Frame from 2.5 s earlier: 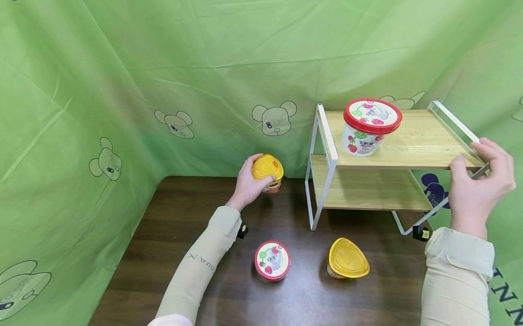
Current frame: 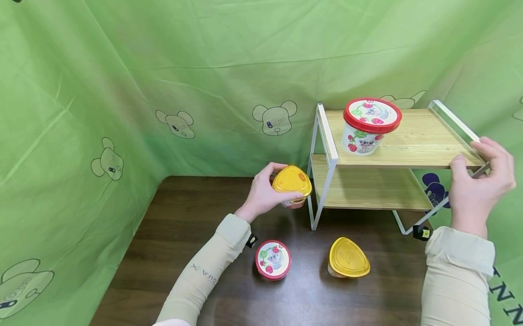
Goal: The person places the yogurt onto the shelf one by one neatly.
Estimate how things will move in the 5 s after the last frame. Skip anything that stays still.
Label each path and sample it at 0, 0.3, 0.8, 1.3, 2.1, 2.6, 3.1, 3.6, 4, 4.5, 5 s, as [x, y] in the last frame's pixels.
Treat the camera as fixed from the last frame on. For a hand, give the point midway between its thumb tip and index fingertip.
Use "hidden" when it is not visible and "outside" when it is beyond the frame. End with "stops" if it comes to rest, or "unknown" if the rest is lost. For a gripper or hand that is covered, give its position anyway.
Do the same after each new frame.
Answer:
yellow-lidded yogurt cup: [292, 186] [294, 187] [298, 191] [301, 194] [310, 202] [318, 209] [328, 215] [337, 217] [341, 218] [348, 218] [353, 215]
left hand: [300, 181] [302, 183] [307, 187] [310, 191] [320, 200] [328, 208] [338, 214] [349, 219] [353, 219] [359, 220] [362, 219]

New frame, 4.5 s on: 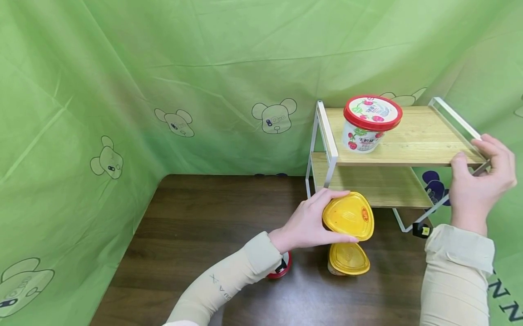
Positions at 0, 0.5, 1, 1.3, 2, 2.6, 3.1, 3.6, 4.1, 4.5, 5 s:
yellow-lidded yogurt cup: [348, 216] [353, 213] [358, 208] [359, 202] [364, 196] [363, 187] [361, 183] [356, 179] stops
left hand: [359, 219] [362, 217] [367, 211] [369, 205] [377, 198] [371, 186] [368, 175] [360, 166] [361, 165] [365, 168] [373, 180]

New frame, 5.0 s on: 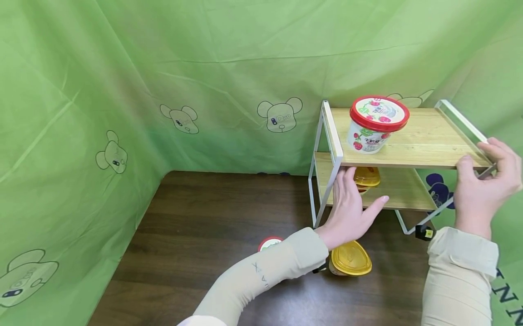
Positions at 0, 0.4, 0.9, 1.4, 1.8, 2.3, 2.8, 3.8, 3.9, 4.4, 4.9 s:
left hand: [378, 181] [378, 189] [374, 202] [360, 195] [355, 178] [359, 166] [359, 160] stops
right hand: [486, 149] [486, 149] [486, 149] [486, 149] [486, 150] [486, 150] [486, 150] [486, 147] [486, 147] [498, 142] [472, 148]

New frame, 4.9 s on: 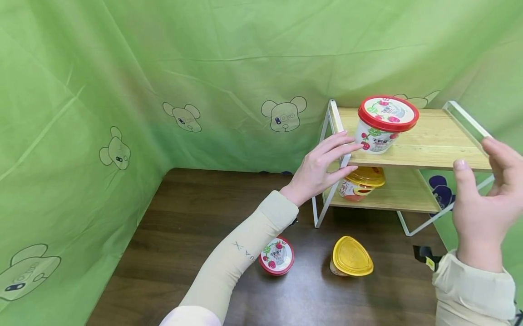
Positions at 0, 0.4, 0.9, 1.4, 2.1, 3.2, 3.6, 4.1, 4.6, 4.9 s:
right hand: [483, 149] [463, 159] [429, 170] [394, 186] [349, 211] [316, 231] [307, 236] [297, 246] [287, 254] [282, 259]

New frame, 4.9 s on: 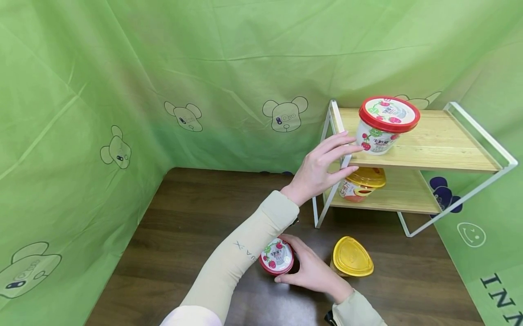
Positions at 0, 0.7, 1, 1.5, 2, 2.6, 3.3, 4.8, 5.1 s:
red-lidded strawberry yogurt cup: [276, 256] [275, 256] [274, 256] [275, 254] [276, 254] [283, 246] [297, 234] [317, 223] [327, 223]
right hand: [283, 259] [277, 257] [276, 257] [278, 257] [279, 256] [286, 247] [301, 233] [327, 221] [334, 219]

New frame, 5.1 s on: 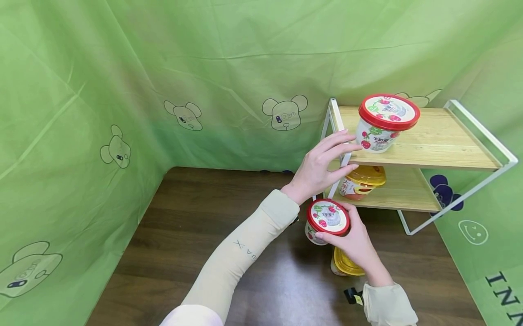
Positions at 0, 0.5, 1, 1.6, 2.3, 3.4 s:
red-lidded strawberry yogurt cup: [327, 222] [340, 218] [351, 213] [363, 209] [381, 206] [412, 195]
right hand: [334, 218] [348, 215] [364, 212] [377, 207] [396, 205] [431, 197]

